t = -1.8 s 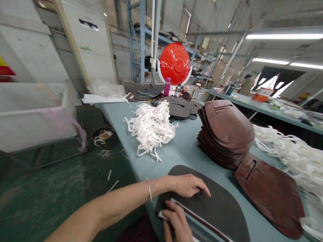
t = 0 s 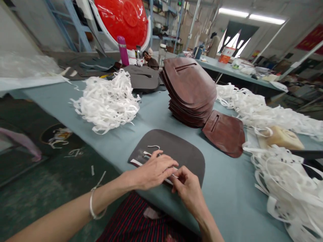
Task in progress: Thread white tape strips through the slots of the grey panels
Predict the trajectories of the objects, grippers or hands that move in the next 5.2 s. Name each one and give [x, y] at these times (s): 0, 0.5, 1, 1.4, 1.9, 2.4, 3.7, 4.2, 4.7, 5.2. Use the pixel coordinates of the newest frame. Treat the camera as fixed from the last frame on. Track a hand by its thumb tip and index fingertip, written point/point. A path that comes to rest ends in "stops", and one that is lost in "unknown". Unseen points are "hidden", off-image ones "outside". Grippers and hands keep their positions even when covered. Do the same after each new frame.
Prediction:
grey slotted panel: [171, 156] [171, 156] [171, 156] [171, 156] [171, 156] [171, 156] [171, 156] [169, 155] [165, 157] [164, 158]
white tape strip: [157, 151] [175, 172] [175, 173] [169, 181] [165, 173] [164, 173] [163, 165] [163, 161] [156, 157] [157, 160]
left hand: [170, 166]/[173, 167] [170, 165]/[165, 170] [172, 172]/[169, 175] [152, 168]/[150, 174] [142, 158]/[140, 161] [140, 157]/[139, 159] [151, 172]/[158, 160] [152, 163]/[153, 153] [151, 161]/[152, 153] [152, 161]/[153, 150]
right hand: [173, 175]/[176, 181] [183, 173]/[184, 180] [180, 175]/[177, 175] [189, 186]/[190, 195] [187, 186]/[187, 191] [186, 187]/[187, 194] [181, 183]/[176, 177] [181, 170]/[178, 172] [167, 160]/[164, 162] [171, 174]/[165, 167]

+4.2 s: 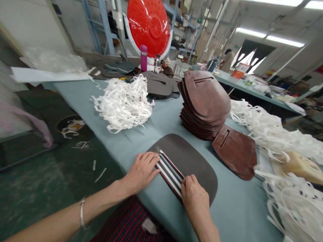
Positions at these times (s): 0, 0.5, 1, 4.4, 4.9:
white tape strip: [170, 171] [164, 166] [165, 169] hidden hidden
right hand: [187, 184]/[184, 186] [174, 170]/[171, 172] [177, 186]/[171, 178] unknown

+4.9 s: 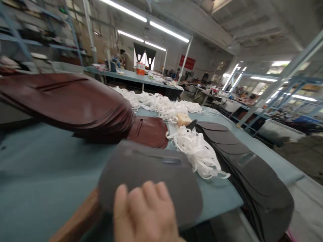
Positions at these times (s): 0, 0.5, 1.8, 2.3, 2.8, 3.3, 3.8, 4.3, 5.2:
grey slotted panel: [150, 180] [113, 219] [104, 211] outside stops
white tape strip: hidden hidden hidden hidden hidden [177, 156] [146, 168] [110, 200] [115, 190]
right hand: [118, 203]/[117, 195] [140, 179]/[148, 166] [148, 202]/[148, 189] [185, 152]/[182, 153] [185, 150]/[183, 145] [195, 157]/[194, 147] [158, 170]/[154, 162] [143, 191]/[146, 198] [150, 183]/[152, 189]

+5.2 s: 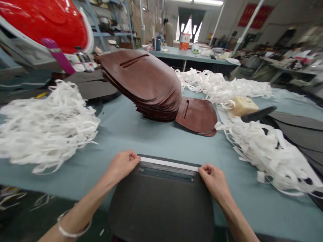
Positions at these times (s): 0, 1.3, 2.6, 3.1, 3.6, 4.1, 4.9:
grey slotted panel: [163, 202] [163, 202] [161, 198] [156, 194] [141, 185] [159, 202] [159, 202]
white tape strip: [169, 164] [166, 163] [164, 162] [169, 168] [147, 161] [151, 162] [160, 164]
white tape strip: hidden hidden hidden hidden hidden [59, 145] [146, 169]
left hand: [139, 158]/[136, 161] [136, 172]/[151, 161] [142, 164]/[147, 159] [139, 165]/[144, 159] [123, 163]/[128, 160] [70, 152]/[71, 140] [140, 165]/[142, 170]
right hand: [201, 170]/[201, 175] [202, 170]/[201, 170] [164, 165]/[159, 162] unknown

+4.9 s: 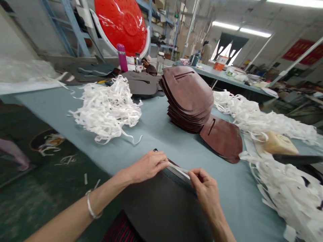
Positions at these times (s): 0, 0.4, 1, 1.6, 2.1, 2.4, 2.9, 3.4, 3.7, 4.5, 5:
white tape strip: [179, 170] [177, 186] [177, 183] [177, 183] [180, 184] [180, 184] [182, 186] [171, 180] stops
left hand: [170, 165]/[167, 170] [155, 169]/[154, 173] [152, 165]/[152, 168] [153, 165]/[152, 168] [155, 172]/[159, 169] [149, 182]/[167, 175] [152, 174]/[163, 170] [165, 169]/[172, 161] [160, 164]/[168, 160] [159, 164]/[159, 154] [152, 154]/[156, 152]
right hand: [190, 172]/[189, 179] [199, 203]/[200, 210] [199, 201]/[200, 208] [202, 201]/[201, 209] [206, 204]/[203, 209] [206, 206]/[205, 210] [205, 193]/[201, 190] [176, 172]/[171, 170] [192, 183]/[187, 183] [171, 182]/[170, 176] [171, 179]/[171, 180]

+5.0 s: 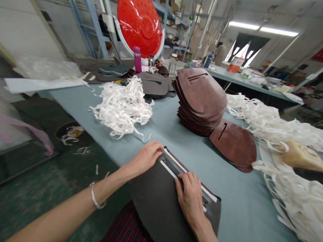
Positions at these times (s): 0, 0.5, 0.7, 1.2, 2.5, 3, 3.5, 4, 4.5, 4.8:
grey slotted panel: [172, 200] [172, 200] [172, 200] [172, 200] [172, 200] [172, 200] [172, 200] [174, 206] [193, 180] [189, 178]
white tape strip: [188, 173] [188, 173] [188, 173] [188, 173] [188, 173] [188, 173] [188, 173] [188, 173] [195, 200] [175, 194]
white tape strip: [177, 179] [177, 179] [177, 179] [177, 179] [183, 186] [177, 182] [185, 188] [184, 185] [191, 181] [186, 185]
left hand: [161, 153]/[165, 151] [164, 160]/[165, 163] [165, 161]/[166, 160] [165, 158]/[164, 160] [164, 172]/[170, 172] [164, 173]/[169, 171] [163, 175]/[169, 172] [164, 198]/[172, 174] [196, 167]/[201, 169] [150, 134]/[160, 131]
right hand: [178, 179]/[178, 180] [179, 179]/[178, 180] [179, 179]/[178, 176] [179, 179]/[177, 172] [173, 176]/[167, 173] [187, 195]/[182, 186] [211, 229]/[203, 212] [216, 228]/[201, 211] [159, 197]/[151, 185] [156, 158]/[151, 154]

